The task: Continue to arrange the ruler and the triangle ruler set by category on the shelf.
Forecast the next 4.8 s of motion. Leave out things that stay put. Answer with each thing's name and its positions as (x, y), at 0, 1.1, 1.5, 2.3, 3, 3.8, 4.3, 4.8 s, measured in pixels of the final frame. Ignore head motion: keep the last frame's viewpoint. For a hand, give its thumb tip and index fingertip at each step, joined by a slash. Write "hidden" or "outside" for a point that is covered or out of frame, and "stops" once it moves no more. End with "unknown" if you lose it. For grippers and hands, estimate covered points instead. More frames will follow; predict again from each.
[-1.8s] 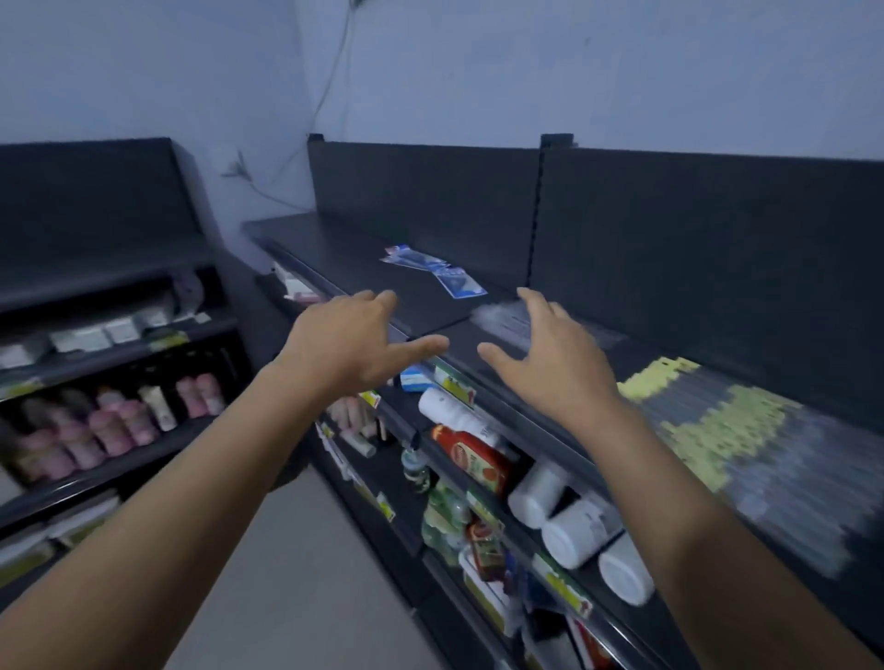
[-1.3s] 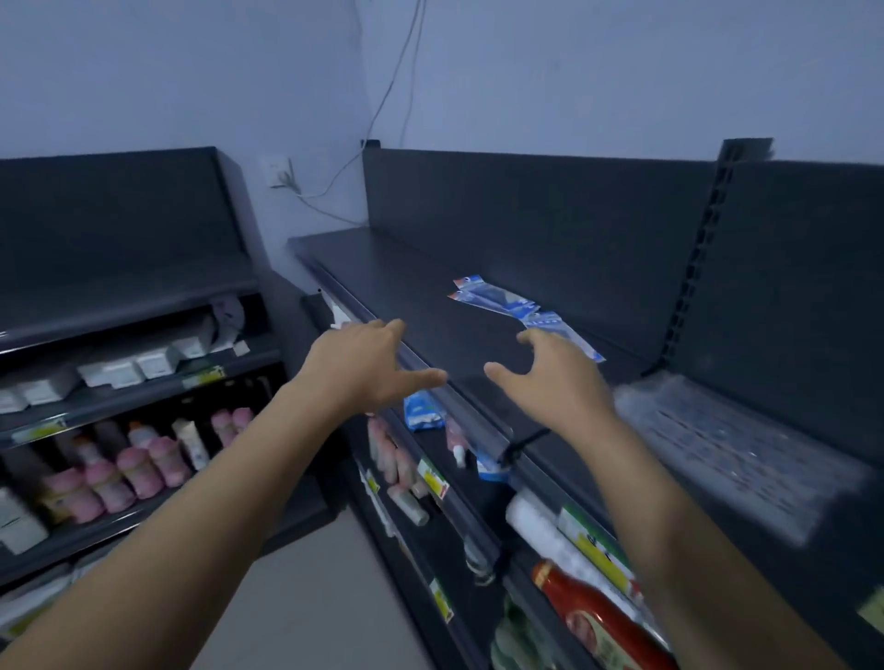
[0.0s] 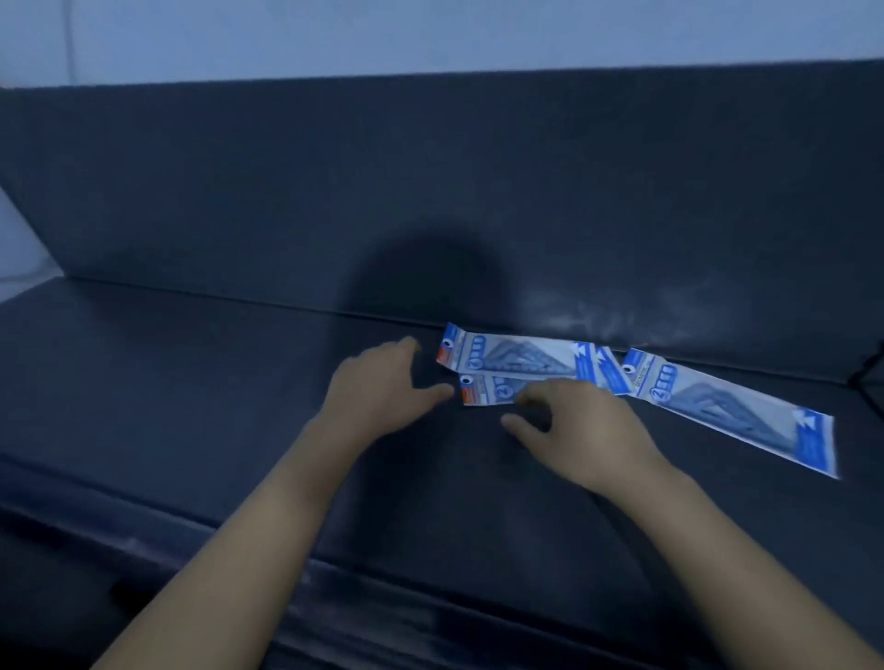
blue and white triangle ruler set packet: (522, 356) (525, 381) (624, 450) hidden hidden outside hidden outside
left hand: (454, 384)/(416, 350) (492, 359)/(509, 339) (592, 388)/(634, 379) unknown
right hand: (504, 413)/(511, 403) (531, 387)/(569, 350) (677, 480)/(700, 479) unknown

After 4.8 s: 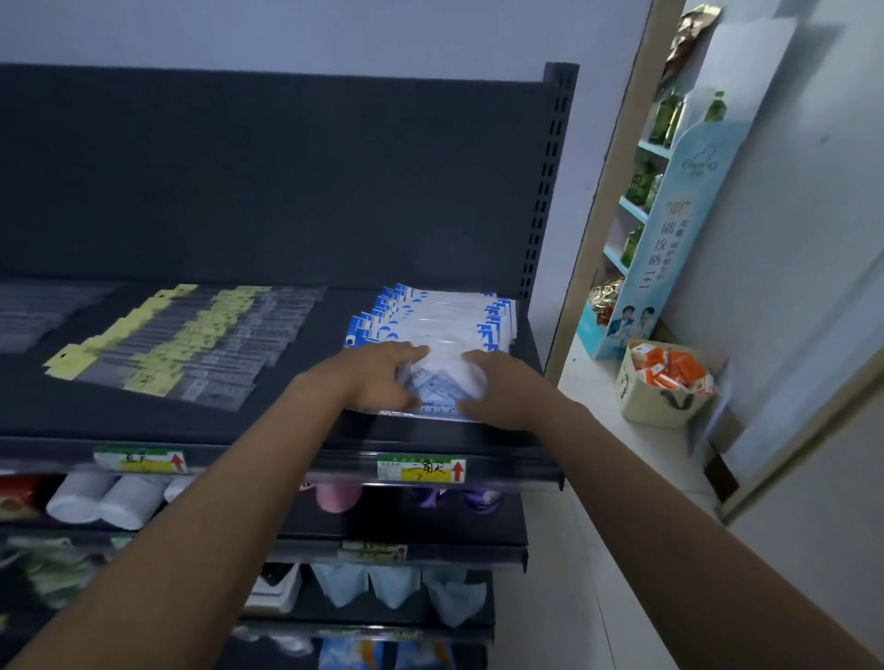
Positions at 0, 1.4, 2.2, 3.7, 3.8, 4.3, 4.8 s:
left hand: (417, 401)/(426, 341) outside outside outside outside outside outside
right hand: (457, 405)/(463, 350) outside outside outside outside outside outside

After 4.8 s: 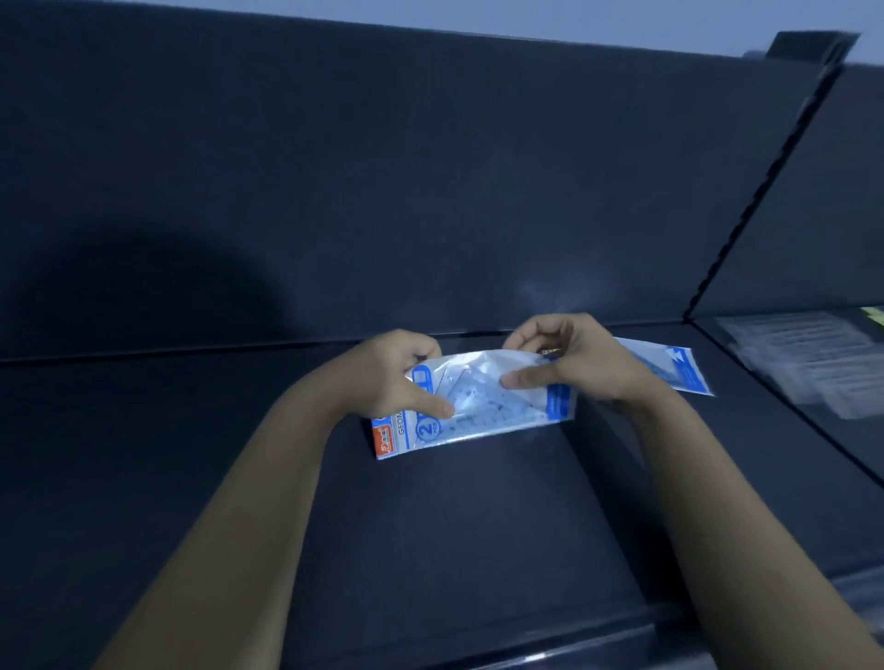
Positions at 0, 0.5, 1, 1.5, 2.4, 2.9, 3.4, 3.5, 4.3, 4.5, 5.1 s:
blue and white triangle ruler set packet: (474, 401) (597, 403) outside outside outside outside outside outside stops
left hand: (451, 418)/(426, 394) (560, 402)/(547, 364) outside outside outside outside outside outside outside outside outside
right hand: (503, 391)/(509, 361) (688, 458)/(686, 417) outside outside outside outside outside outside outside outside outside

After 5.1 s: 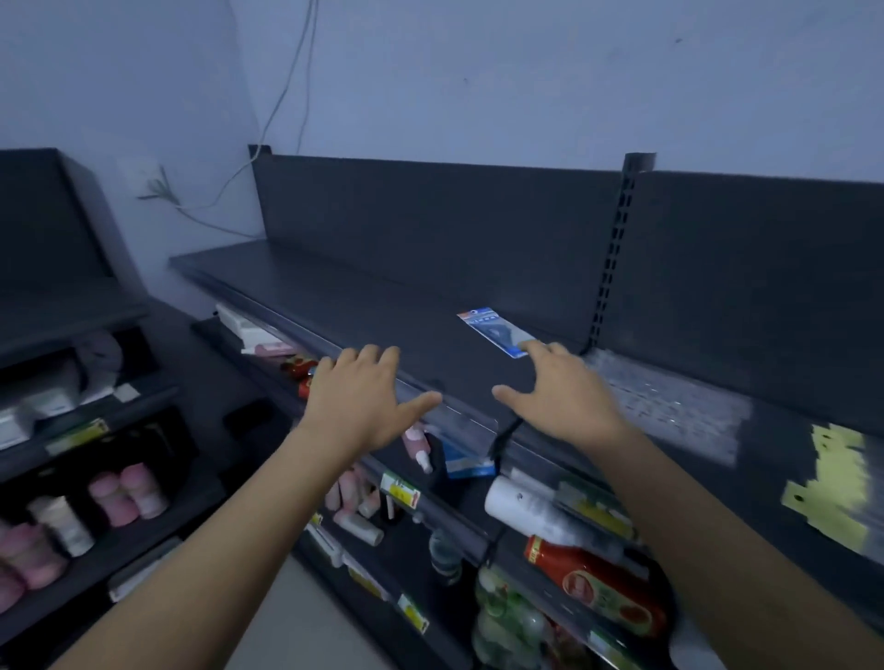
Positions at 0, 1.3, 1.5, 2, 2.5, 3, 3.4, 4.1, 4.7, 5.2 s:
blue and white triangle ruler set packet: (499, 332) (501, 338) (498, 343) (469, 366) (549, 364) outside outside outside outside outside
left hand: (439, 393)/(392, 348) (470, 298)/(481, 281) (466, 309)/(489, 289) (454, 337)/(478, 328) (520, 325)/(518, 322) outside outside outside outside outside
right hand: (494, 383)/(520, 341) (485, 332)/(511, 327) (478, 336)/(499, 330) (465, 342)/(474, 322) (550, 354)/(556, 369) outside unknown

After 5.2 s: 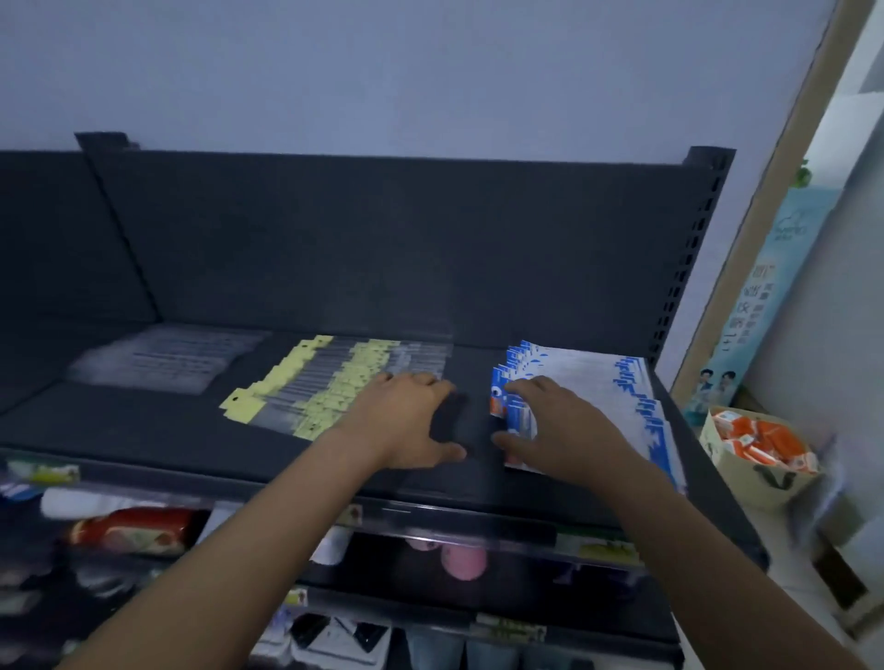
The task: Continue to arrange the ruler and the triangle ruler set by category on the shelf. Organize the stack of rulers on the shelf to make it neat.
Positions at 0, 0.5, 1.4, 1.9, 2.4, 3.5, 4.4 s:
stack of clear rulers in transparent sleeves: (168, 356) (168, 356) (170, 353) (169, 359) (175, 358) (192, 335) (196, 329)
left hand: (470, 447)/(458, 379) (177, 432)/(189, 372) (134, 392)/(161, 332) (96, 380)/(186, 321) (117, 371)/(187, 327) (153, 338)/(169, 313) (163, 328)/(169, 309)
right hand: (489, 430)/(500, 376) (216, 415)/(228, 380) (151, 396)/(208, 330) (146, 393)/(224, 322) (160, 375)/(226, 328) (216, 353)/(223, 328) (225, 350)/(217, 326)

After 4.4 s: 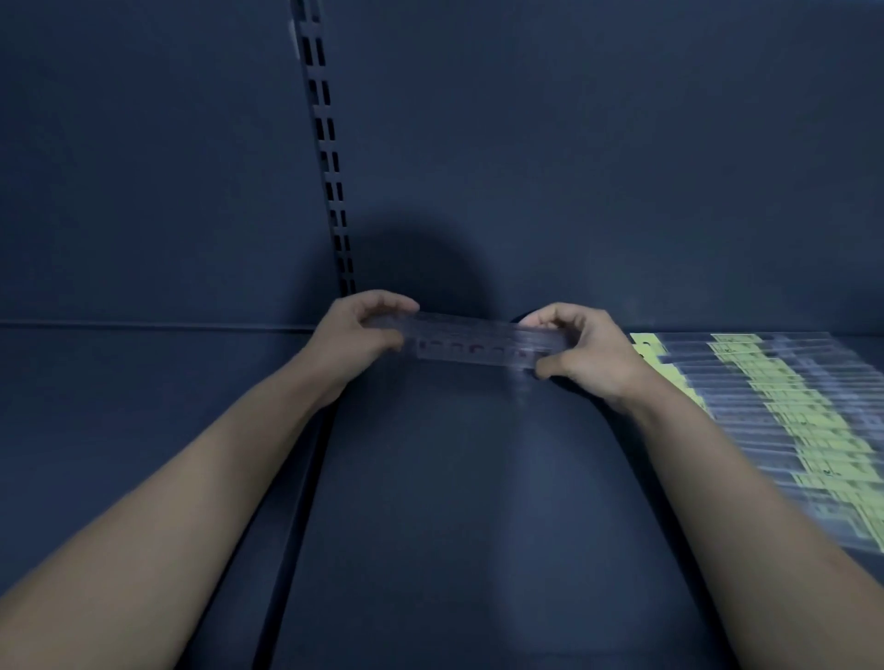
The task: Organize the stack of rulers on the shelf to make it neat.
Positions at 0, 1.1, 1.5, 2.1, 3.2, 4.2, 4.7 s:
stack of clear rulers in transparent sleeves: (467, 341) (439, 256) (445, 278) (431, 260) (424, 285) (448, 352) (463, 347)
left hand: (401, 343)/(419, 311) (494, 296)/(456, 237) (503, 309)/(472, 261) (481, 279)/(457, 255) (471, 306)/(462, 263) (424, 366)/(422, 356) (438, 367)/(452, 343)
right hand: (538, 376)/(522, 336) (426, 350)/(433, 318) (408, 363)/(417, 295) (389, 359)/(415, 283) (391, 425)/(400, 376) (487, 407)/(474, 333) (475, 366)/(475, 338)

